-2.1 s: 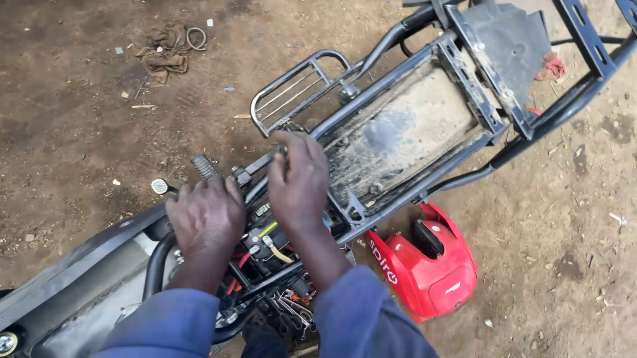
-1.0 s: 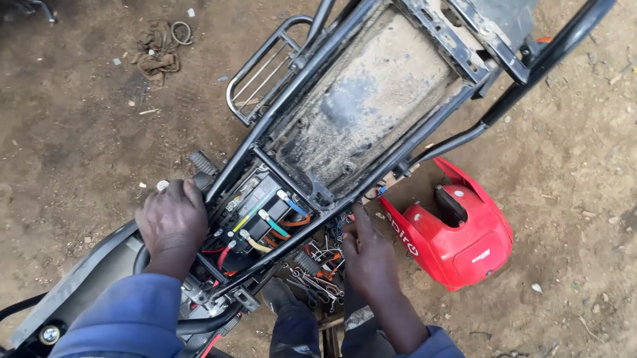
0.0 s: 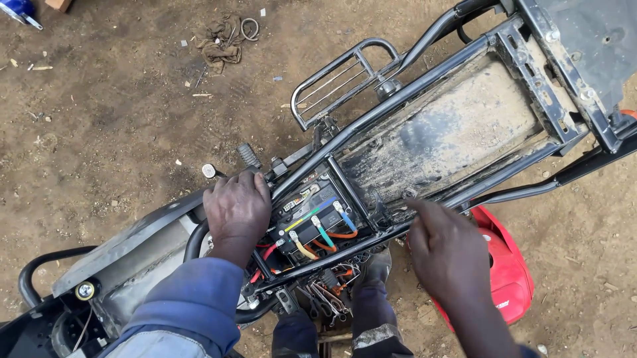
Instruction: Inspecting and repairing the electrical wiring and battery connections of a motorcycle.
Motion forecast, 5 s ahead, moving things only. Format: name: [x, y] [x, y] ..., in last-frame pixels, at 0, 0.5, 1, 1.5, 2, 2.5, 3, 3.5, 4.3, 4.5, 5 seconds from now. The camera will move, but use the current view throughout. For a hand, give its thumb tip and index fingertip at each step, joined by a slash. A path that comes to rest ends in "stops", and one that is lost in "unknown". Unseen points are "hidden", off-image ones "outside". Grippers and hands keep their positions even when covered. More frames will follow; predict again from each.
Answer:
left hand: [257, 175]/[253, 184] [258, 173]/[252, 187] [258, 172]/[252, 186] [258, 172]/[252, 187] [258, 172]/[252, 187] [256, 169]/[252, 186] [261, 170]/[254, 186] [258, 171]/[254, 185] [289, 221]/[273, 193] [286, 204]/[276, 194] [283, 223]/[280, 193]
right hand: [410, 223]/[397, 215] [362, 181]/[349, 176] [351, 178]/[347, 167] [357, 179]/[346, 168] [395, 191]/[374, 171] [387, 187]/[384, 173] [410, 193]/[406, 190] [388, 186]/[385, 183] [384, 185]/[385, 187] stops

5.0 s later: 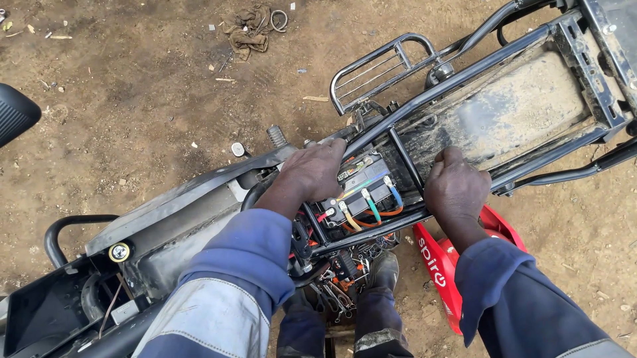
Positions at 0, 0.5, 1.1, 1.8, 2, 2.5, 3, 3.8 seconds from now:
left hand: [341, 188]/[338, 161] [326, 175]/[335, 159] [334, 173]/[337, 157] [354, 174]/[347, 168] [358, 168]/[348, 172] [372, 169]/[343, 146] [207, 309]/[171, 285] [198, 317]/[152, 307]

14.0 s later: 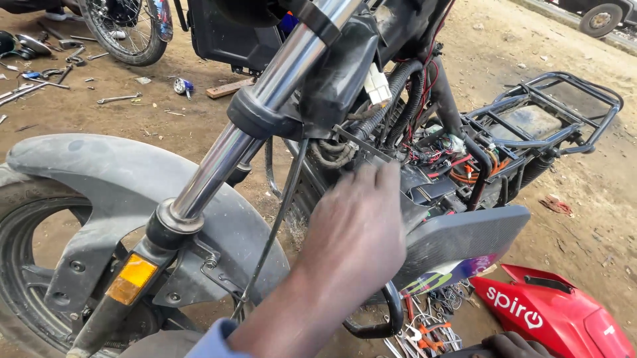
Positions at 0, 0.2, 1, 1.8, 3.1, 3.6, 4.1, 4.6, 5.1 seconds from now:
black sleeved wiring harness with white connector: [340, 87] [340, 87] [342, 92] [355, 95] [355, 99] [355, 93] [370, 98] [342, 103] [331, 113]
left hand: [396, 219]/[388, 184] [398, 188]/[392, 171] [358, 158]/[368, 130] [389, 179]/[360, 196] [312, 168]/[347, 114] [322, 167]/[342, 106] [335, 167]/[336, 112] [346, 159]/[354, 136] [328, 153]/[347, 140]

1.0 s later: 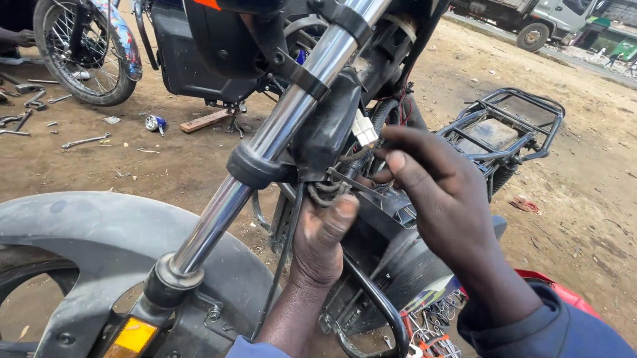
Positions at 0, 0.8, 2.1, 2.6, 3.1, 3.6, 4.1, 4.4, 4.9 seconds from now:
black sleeved wiring harness with white connector: [328, 134] [339, 133] [340, 138] [341, 133] [354, 136] [329, 143] [319, 152] [333, 144] [355, 136]
left hand: [352, 196]/[356, 167] [381, 211]/[353, 226] [308, 207]/[334, 152] [319, 207]/[329, 146] [330, 205]/[323, 151] [339, 195]/[343, 172] [321, 191]/[337, 176] [310, 201]/[333, 196] [355, 239]/[334, 153]
right hand: [391, 159]/[381, 137] [346, 132]/[343, 102] [367, 132]/[369, 136] [320, 142]/[372, 73] [353, 143]/[347, 104] [306, 176]/[314, 119] [327, 186]/[331, 121] [354, 222]/[371, 114] [366, 210]/[374, 117]

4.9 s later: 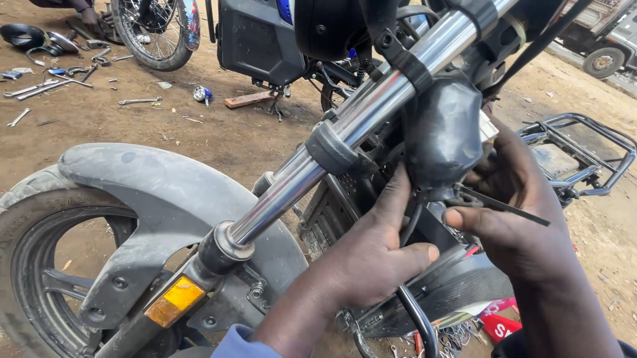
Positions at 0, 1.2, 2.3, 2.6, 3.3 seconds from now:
black sleeved wiring harness with white connector: [443, 137] [425, 135] [413, 140] [420, 145] [421, 142]
left hand: [433, 248]/[416, 152] [399, 198]/[419, 147] [401, 209]/[412, 166] [410, 219]/[416, 173] [424, 217]/[426, 195]
right hand: [447, 219]/[468, 121] [443, 195]/[450, 139] [443, 307]/[423, 288] [439, 351]/[425, 330] [462, 215]/[439, 202]

